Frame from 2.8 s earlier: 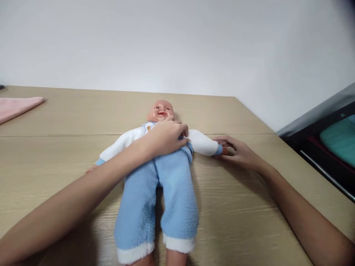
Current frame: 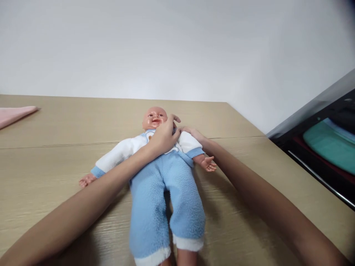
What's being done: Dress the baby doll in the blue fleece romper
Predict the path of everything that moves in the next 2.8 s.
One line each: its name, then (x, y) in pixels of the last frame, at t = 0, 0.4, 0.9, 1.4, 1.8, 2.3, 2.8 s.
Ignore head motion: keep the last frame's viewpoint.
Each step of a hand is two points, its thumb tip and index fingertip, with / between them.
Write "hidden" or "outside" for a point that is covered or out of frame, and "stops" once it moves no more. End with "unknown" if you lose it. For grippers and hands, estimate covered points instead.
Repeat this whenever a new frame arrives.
left hand: (178, 129)/(180, 123) (171, 131)/(177, 130) (177, 131)/(178, 130) (175, 130)/(176, 127) (177, 130)/(175, 127) (174, 127)/(170, 130) (168, 133)/(168, 133)

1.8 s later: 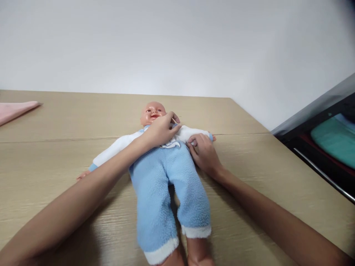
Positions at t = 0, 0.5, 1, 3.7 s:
baby doll in blue fleece romper: (162, 157) (163, 156) (162, 157) (141, 155)
left hand: (180, 126)/(178, 123) (178, 123)/(173, 126) (171, 129)/(170, 129) (128, 128)/(129, 131)
right hand: (189, 143)/(190, 144) (197, 145)/(201, 134) (199, 151)/(200, 129) (161, 164)/(169, 159)

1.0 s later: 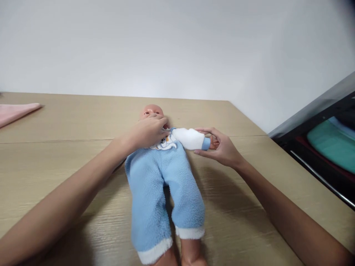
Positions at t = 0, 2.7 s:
baby doll in blue fleece romper: (158, 158) (136, 156)
left hand: (168, 131)/(167, 131) (124, 129)/(125, 133)
right hand: (195, 153)/(196, 131) (156, 164)/(164, 160)

